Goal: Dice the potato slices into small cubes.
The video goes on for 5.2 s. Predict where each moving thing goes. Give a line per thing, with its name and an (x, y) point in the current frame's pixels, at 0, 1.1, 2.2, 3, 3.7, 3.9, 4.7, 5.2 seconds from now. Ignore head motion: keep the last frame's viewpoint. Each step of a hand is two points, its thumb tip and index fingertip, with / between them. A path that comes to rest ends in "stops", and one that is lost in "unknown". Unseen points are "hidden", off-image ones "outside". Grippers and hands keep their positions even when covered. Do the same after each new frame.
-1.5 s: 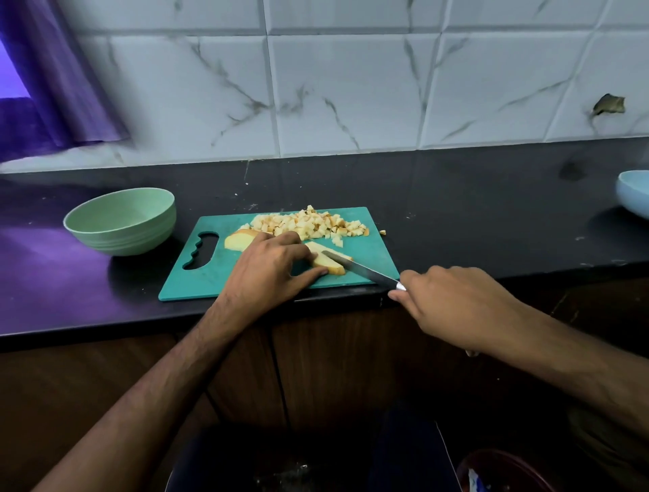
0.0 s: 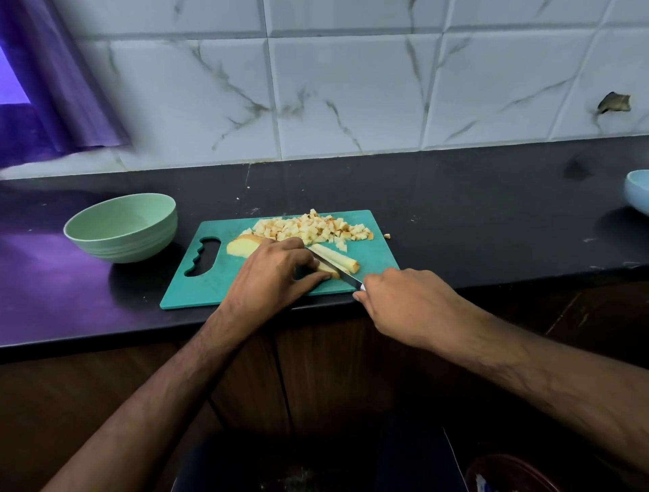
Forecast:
kitchen knife: (350, 280) (387, 264) (377, 278) (361, 279) (355, 282) (353, 274) (357, 274) (345, 280)
left hand: (328, 273)/(316, 268) (325, 265)/(310, 259) (318, 270)/(316, 262) (318, 272)/(317, 264) (320, 270)/(314, 263) (321, 269)/(312, 263) (305, 265)/(295, 266) (304, 275)/(292, 275)
right hand: (349, 291)/(371, 299) (394, 269)/(420, 286) (379, 284)/(401, 293) (362, 286)/(384, 295) (357, 288)/(380, 299) (354, 278)/(377, 290) (359, 280)/(384, 291) (347, 287)/(369, 296)

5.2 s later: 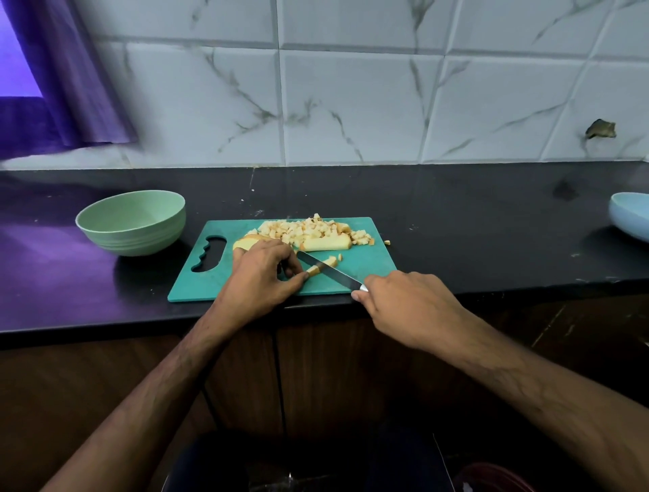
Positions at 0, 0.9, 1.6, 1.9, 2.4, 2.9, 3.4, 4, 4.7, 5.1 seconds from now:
kitchen knife: (348, 281) (351, 290) (351, 292) (345, 294) (356, 286) (375, 260) (394, 192) (391, 195) stops
left hand: (308, 275)/(297, 275) (307, 275)/(298, 273) (308, 274)/(300, 274) (310, 276)/(304, 274) (299, 260)/(298, 250) (313, 263)/(312, 253) (348, 257)/(337, 249) (333, 250)/(328, 249) (305, 211)/(304, 210) (326, 246)/(328, 230)
right hand: (350, 288)/(370, 297) (354, 296)/(375, 307) (352, 298)/(375, 310) (343, 299)/(361, 308) (358, 292)/(379, 307) (380, 268)/(404, 291) (400, 209)/(404, 233) (396, 210)/(402, 236) stops

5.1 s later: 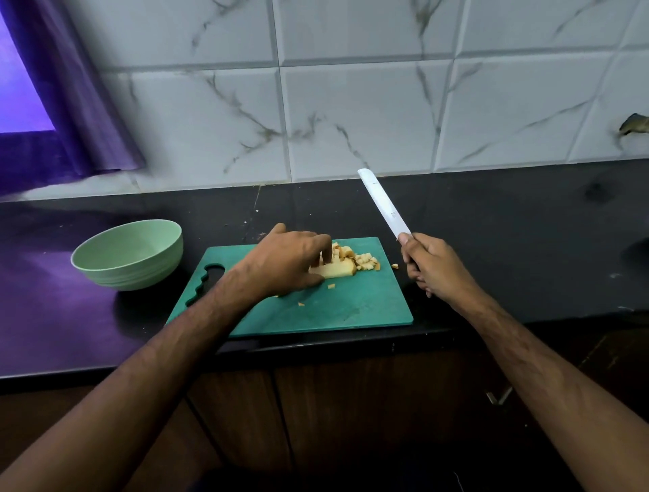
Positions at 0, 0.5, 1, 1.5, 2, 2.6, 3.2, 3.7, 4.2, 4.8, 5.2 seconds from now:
kitchen knife: (392, 218) (392, 219) (391, 220) (392, 221) (403, 293) (417, 315) (409, 319) (403, 313) (392, 314) (383, 317) (383, 325)
long potato strip: (333, 272) (348, 298) (335, 279) (343, 296) (344, 299) (341, 300) (341, 301) (339, 301) (338, 300) (333, 302) (330, 304)
long potato strip: (333, 267) (348, 292) (336, 274) stops
left hand: (326, 274)/(329, 256) (340, 303)/(345, 286) (328, 278)/(324, 268) (341, 300)/(345, 280) (324, 311)/(341, 294) (319, 314)/(342, 293) (319, 316)/(342, 293) (317, 316)/(342, 293) (318, 314)/(337, 292) (319, 314)/(334, 294) (321, 314)/(331, 299)
right hand: (401, 235)/(407, 262) (400, 235)/(407, 263) (399, 236)/(405, 264) (399, 236)/(406, 264) (407, 300)/(430, 326) (422, 321)/(457, 345) (413, 323)/(451, 347) (408, 319)/(436, 339) (396, 320)/(420, 335) (386, 322)/(412, 338) (384, 330)/(408, 342)

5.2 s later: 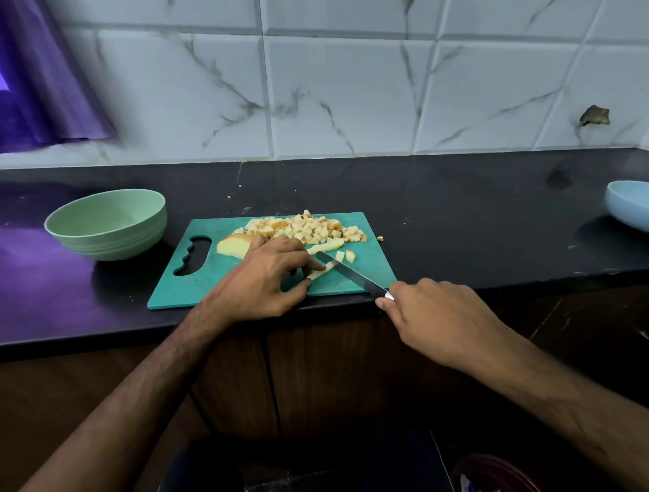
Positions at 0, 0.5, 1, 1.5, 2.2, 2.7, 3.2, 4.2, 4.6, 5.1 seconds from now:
kitchen knife: (372, 287) (368, 288) (359, 288) (358, 290) (359, 286) (363, 283) (360, 311) (376, 249) (393, 264) (378, 279)
long potato strip: (320, 271) (318, 271) (318, 271) (315, 273) (315, 272) (328, 257) (328, 257) (328, 257) (328, 257) hidden
long potato strip: (324, 246) (324, 246) (324, 246) (324, 246) (324, 246) (324, 246) (321, 247) (320, 268) stops
left hand: (313, 279)/(322, 266) (313, 279)/(314, 274) (311, 281)/(311, 276) (311, 281)/(309, 277) (310, 281)/(305, 279) (300, 251)/(296, 252) (306, 248)/(310, 237) (306, 278)/(316, 265) (301, 281)/(318, 267) (301, 280)/(318, 268)
right hand: (373, 291)/(395, 303) (370, 293)/(392, 305) (359, 292)/(383, 303) (358, 292)/(383, 306) (361, 292)/(390, 310) (367, 289)/(400, 312) (366, 317)/(405, 337) (386, 252)/(408, 269) (399, 276)/(424, 291) (381, 290)/(399, 298)

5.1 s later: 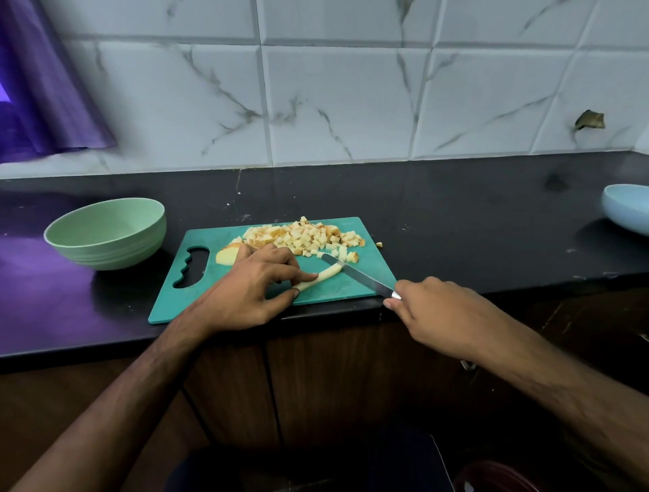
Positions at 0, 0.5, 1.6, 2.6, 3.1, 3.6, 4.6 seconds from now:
kitchen knife: (377, 286) (371, 286) (355, 290) (349, 293) (344, 295) (339, 296) (341, 305)
long potato strip: (318, 277) (316, 279) (313, 280) (311, 281) (307, 283) (305, 283) (311, 278)
left hand: (301, 288)/(317, 275) (300, 288)/(317, 273) (301, 291)/(312, 276) (301, 290)/(306, 282) (302, 290)/(302, 287) (300, 293)/(296, 289) (297, 290)/(294, 286)
right hand: (381, 297)/(399, 305) (375, 297)/(392, 306) (357, 301)/(373, 315) (352, 303)/(368, 313) (345, 304)/(363, 316) (339, 303)/(355, 313) (338, 314)/(357, 327)

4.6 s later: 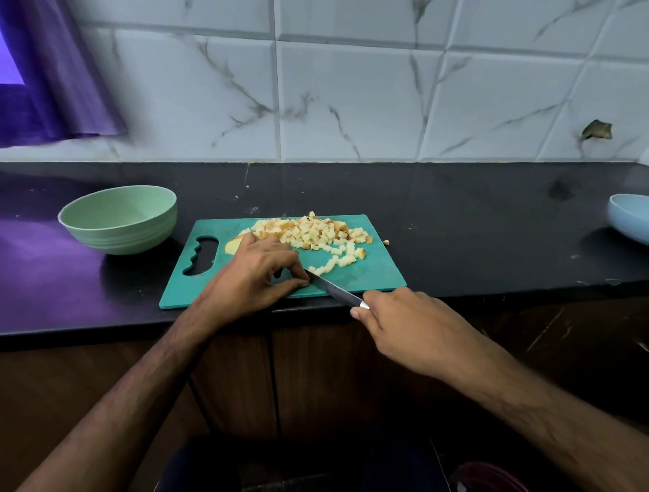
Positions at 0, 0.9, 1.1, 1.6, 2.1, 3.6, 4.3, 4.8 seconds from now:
kitchen knife: (349, 298) (359, 269) (371, 269) (380, 261) (367, 244) (373, 258) (363, 274) (355, 270)
potato slice with skin: hidden hidden hidden (263, 248) (263, 249) (302, 280) (319, 273) (321, 268)
left hand: (306, 282)/(303, 278) (310, 280)/(308, 269) (283, 243)/(281, 236) (252, 251)/(257, 231) (253, 257)/(254, 237) (292, 277)/(289, 270) (308, 279)/(304, 267) (313, 275)/(305, 266)
right hand: (346, 307)/(364, 320) (362, 280)/(381, 300) (377, 278)/(401, 298) (391, 263)/(409, 275) (383, 244)/(405, 260) (382, 259)/(396, 267) (369, 279)/(387, 300) (356, 279)/(385, 292)

